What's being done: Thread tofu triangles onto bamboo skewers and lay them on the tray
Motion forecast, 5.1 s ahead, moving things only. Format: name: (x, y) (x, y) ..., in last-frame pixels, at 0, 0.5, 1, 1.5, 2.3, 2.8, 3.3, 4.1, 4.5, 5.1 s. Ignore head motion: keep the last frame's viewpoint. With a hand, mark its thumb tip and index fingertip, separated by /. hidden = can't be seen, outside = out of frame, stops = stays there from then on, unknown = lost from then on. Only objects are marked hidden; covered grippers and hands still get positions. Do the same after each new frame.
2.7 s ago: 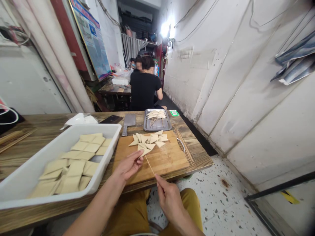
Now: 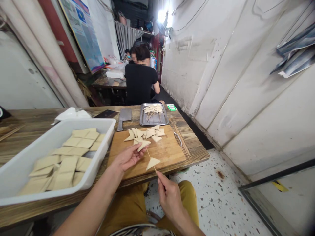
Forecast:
bamboo skewer: (153, 163) (152, 163) (152, 163) (152, 163) (152, 162) (155, 161) (159, 160) (153, 163) (148, 164) (148, 165)
tofu triangle: (153, 163) (152, 162) (152, 163) (152, 162) (152, 162) (155, 158) (159, 157) (152, 161) (147, 164) (148, 164)
tofu triangle: (144, 144) (145, 145) (145, 145) (146, 147) (148, 149) (152, 151) (156, 151) (149, 154) (144, 157) (144, 157)
left hand: (142, 145)/(146, 144) (142, 145)/(145, 144) (143, 145)/(146, 143) (144, 146)/(147, 145) (146, 147)/(147, 147) (141, 145)/(143, 144) (145, 140)/(137, 138) (135, 145)/(135, 144) (136, 146)/(138, 145) (138, 146)/(141, 144)
right hand: (160, 182)/(154, 172) (160, 180)/(154, 171) (159, 180)/(154, 171) (159, 180)/(154, 171) (158, 178)/(152, 170) (161, 175)/(156, 166) (164, 173)/(159, 166) (158, 178)/(153, 170) (155, 180)/(149, 171) (156, 181)/(149, 172)

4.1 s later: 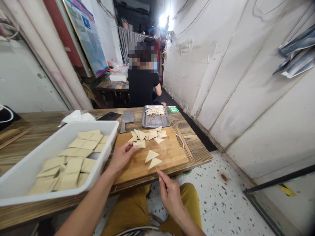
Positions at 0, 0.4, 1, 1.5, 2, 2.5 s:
tofu triangle: (138, 144) (141, 147) (142, 147) (144, 148) (146, 149) (152, 148)
left hand: (138, 147)/(137, 146) (139, 148)/(141, 147) (140, 148)/(143, 146) (141, 148)/(144, 145) (146, 149)/(148, 147) (155, 157)/(154, 157)

